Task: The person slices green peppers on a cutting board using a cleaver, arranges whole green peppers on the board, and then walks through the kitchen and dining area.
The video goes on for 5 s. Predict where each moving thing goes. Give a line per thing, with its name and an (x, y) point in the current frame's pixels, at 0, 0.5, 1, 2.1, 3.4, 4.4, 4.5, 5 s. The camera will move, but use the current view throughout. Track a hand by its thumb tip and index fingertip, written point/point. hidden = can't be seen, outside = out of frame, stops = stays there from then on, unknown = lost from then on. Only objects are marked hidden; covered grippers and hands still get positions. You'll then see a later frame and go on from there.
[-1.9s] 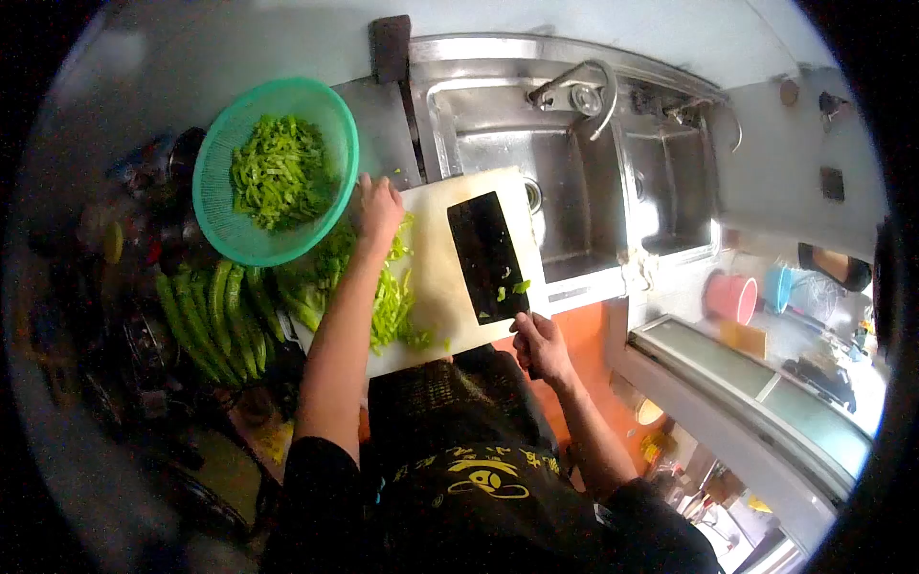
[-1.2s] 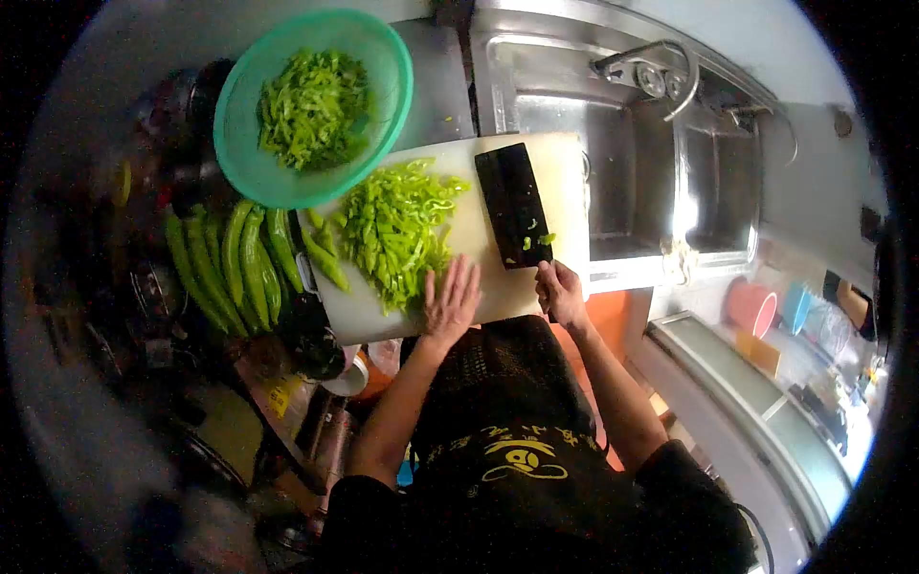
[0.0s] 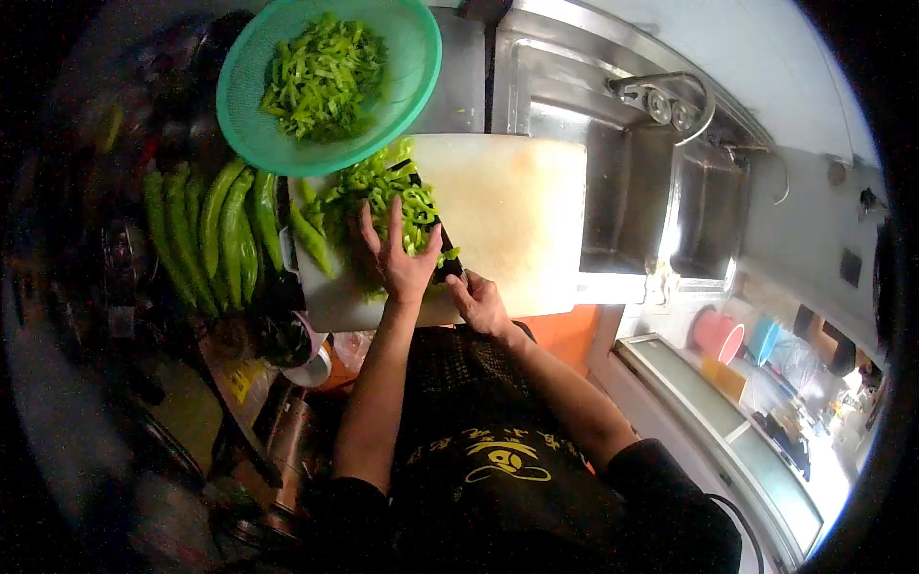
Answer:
black cleaver: (429, 222) (449, 232) (361, 61) (524, 164) (530, 231) stops
large pile of sliced green pepper: (396, 205) (415, 224) (302, 56) (328, 79) stops
small pile of sliced green pepper: hidden hidden (365, 257) (390, 235) (394, 233) (402, 228) (402, 228) (408, 237)
left hand: (439, 228)/(398, 196) (454, 246)/(417, 215) (337, 59)/(302, 36) (382, 247)/(353, 212) (380, 172)/(357, 147) (374, 253)/(373, 236) (364, 251)/(361, 235) (437, 189)/(434, 150)
right hand: (450, 278)/(461, 296) (470, 299)/(480, 318) (390, 141)/(412, 163) (549, 255)/(554, 269) (549, 303)/(548, 315) (550, 299)/(552, 309) stops

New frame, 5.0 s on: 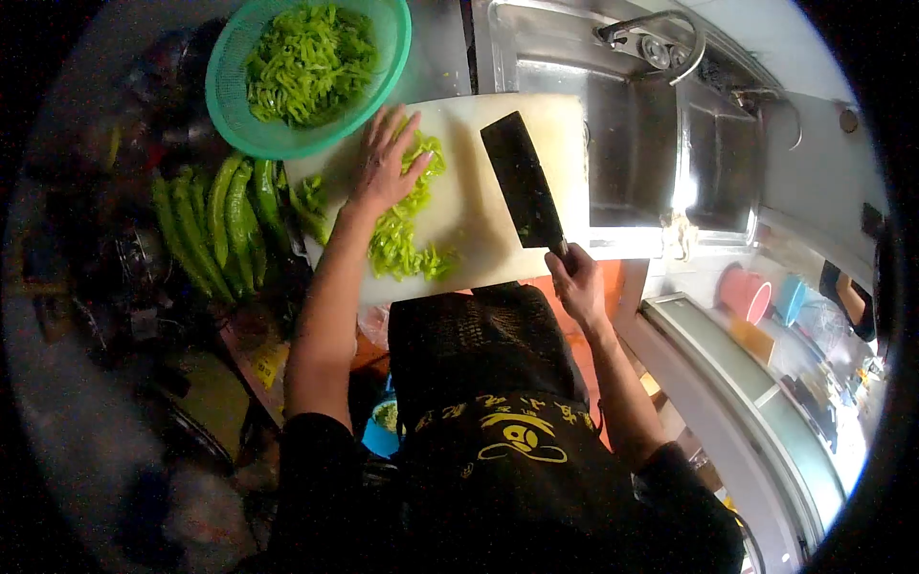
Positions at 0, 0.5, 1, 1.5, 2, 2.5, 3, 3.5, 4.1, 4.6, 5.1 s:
black cleaver: (523, 181) (523, 189) (527, 193) (448, 178) (421, 191) (311, 27) (452, 104) (488, 210) (407, 195) (329, 25) (492, 162)
small pile of sliced green pepper: (404, 204) (403, 214) (408, 194) (414, 184) (412, 186) (291, 52) (309, 64) stops
few green pepper slices: hidden hidden hidden hidden hidden (339, 214) (363, 198) (404, 237) (383, 209) hidden hidden
left hand: (426, 153)/(418, 115) (414, 294)/(359, 251) (442, 227)/(371, 185) (456, 209)/(417, 150) (425, 190)/(401, 165) (296, 27)/(280, 22) (401, 227)/(366, 190) (415, 254)/(396, 209) (383, 202)/(367, 172) (212, 123)/(211, 115) (292, 177)/(284, 167)
right hand: (550, 256)/(555, 263) (545, 262)/(549, 268) (543, 252)/(550, 272) (472, 243)/(486, 260) (448, 259)/(465, 272) (349, 99)/(373, 112) (494, 192)/(501, 212) (506, 272)/(522, 288) (427, 272)/(448, 287) (362, 97)/(384, 124) (504, 248)/(511, 273)

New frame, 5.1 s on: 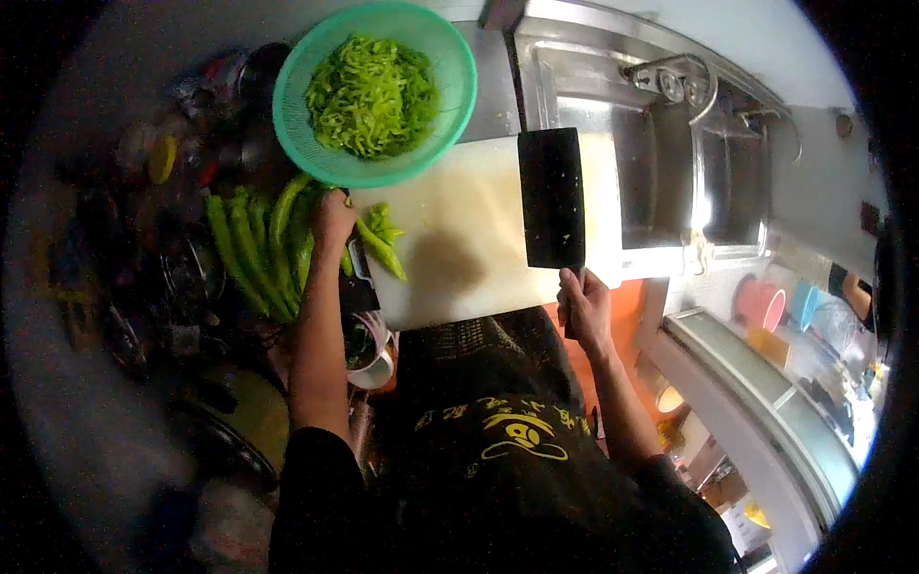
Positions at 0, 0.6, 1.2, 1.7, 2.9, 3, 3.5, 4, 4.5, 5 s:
black cleaver: (551, 198) (557, 222) (515, 246) (513, 267) (495, 254) (492, 243) (493, 258) (494, 258) (488, 254) (519, 235)
small green pepper piece: hidden (473, 235) (481, 235) (475, 235) (473, 232) (475, 231) (471, 231) (490, 211) stops
left hand: (351, 204)/(342, 194) (462, 235)/(455, 231) (470, 254)/(476, 244) (462, 258)/(458, 265) (462, 259)/(464, 257) (463, 254)/(467, 251) (459, 254)/(462, 252) (461, 251)/(464, 251) (386, 210)/(380, 200) (467, 244)/(464, 240)
right hand: (563, 271)/(569, 292) (575, 290)/(580, 305) (550, 308)/(561, 302) (555, 313)/(563, 315) (536, 299)/(545, 304) (535, 289)/(541, 296) (537, 300)/(543, 307) (535, 302)/(539, 306) (533, 298)/(536, 307) (555, 289)/(554, 301)

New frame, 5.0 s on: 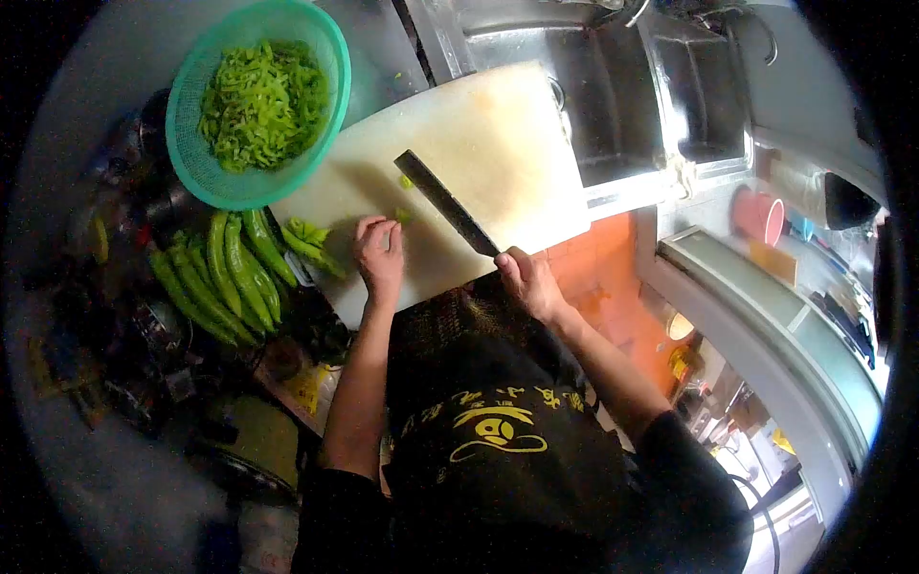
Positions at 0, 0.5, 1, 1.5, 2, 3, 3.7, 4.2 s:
black cleaver: (447, 204) (436, 241) (429, 234) (438, 239) (443, 236) (427, 225) (452, 212) (435, 242)
small green pepper piece: hidden hidden hidden hidden hidden (314, 238) (392, 213) (395, 210)
left hand: (395, 226)/(391, 223) (400, 239)/(396, 231) (403, 244)/(398, 240) (395, 241)/(398, 238) (402, 226)/(396, 214) (322, 242)/(315, 233) (387, 226)/(379, 218) (390, 233)/(391, 224)
right hand: (500, 256)/(505, 267) (497, 286)/(510, 282) (482, 277)/(499, 276) (492, 283)/(506, 281) (501, 281)/(511, 277) (485, 266)/(494, 273) (506, 266)/(510, 274) (491, 288)/(505, 286)

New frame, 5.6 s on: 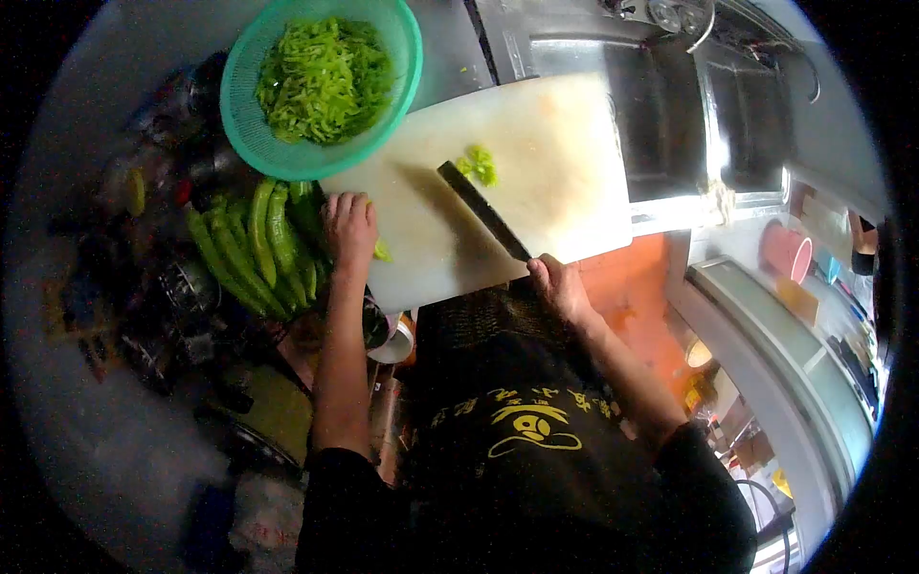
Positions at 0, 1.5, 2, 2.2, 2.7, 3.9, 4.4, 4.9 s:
black cleaver: (484, 211) (478, 237) (477, 238) (471, 230) (470, 218) (477, 220) (475, 218) (469, 233)
small green pepper piece: (365, 202) (445, 200) (445, 195) (444, 193) (452, 177) hidden hidden hidden
small green pepper piece: hidden hidden hidden hidden (345, 203) (443, 192) stops
left hand: (369, 205)/(364, 196) (428, 233)/(432, 230) (429, 231)/(432, 227) (431, 229)/(434, 224) (348, 207)/(339, 199) (445, 226)/(441, 221) (447, 225)/(445, 216) (437, 232)/(438, 219)
right hand: (532, 261)/(537, 272) (530, 281)/(547, 281) (530, 280)/(544, 280) (525, 270)/(540, 272) (522, 264)/(529, 273) (523, 272)/(536, 275) (520, 269)/(529, 273) (516, 277)/(533, 281)

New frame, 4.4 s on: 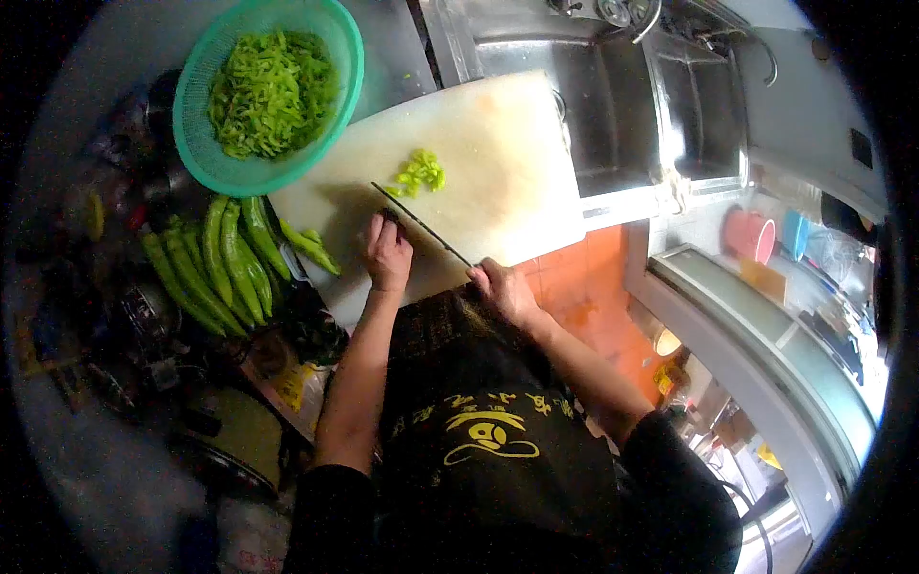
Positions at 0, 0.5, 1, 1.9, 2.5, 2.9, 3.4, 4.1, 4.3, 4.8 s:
black cleaver: (422, 224) (418, 240) (417, 237) (433, 234) (421, 250) (415, 231) (411, 239) (439, 204) (431, 214) (429, 245)
small green pepper piece: (312, 237) (312, 237) (313, 238) (372, 225) (384, 224) (384, 223) (386, 216) hidden hidden hidden
long green pepper piece: (309, 248) (309, 248) (309, 248) (309, 248) (309, 248) (309, 248) (309, 248) (332, 232) (351, 227) (370, 219)
left hand: (396, 233)/(393, 224) (387, 241)/(387, 227) (315, 243)/(308, 232) (370, 236)/(373, 223) (376, 246)/(380, 235) (377, 240)/(380, 233) (381, 245)/(382, 236) (346, 248)/(349, 232) (363, 247)/(365, 232) (388, 246)/(385, 232)
right hand: (470, 272)/(481, 275) (467, 280)/(485, 283) (471, 276)/(485, 284) (488, 285)/(497, 290) (478, 289)/(497, 288) (469, 266)/(484, 269) (467, 276)/(481, 279) (491, 249)/(497, 259) (485, 261)/(496, 268) (485, 286)/(503, 287)

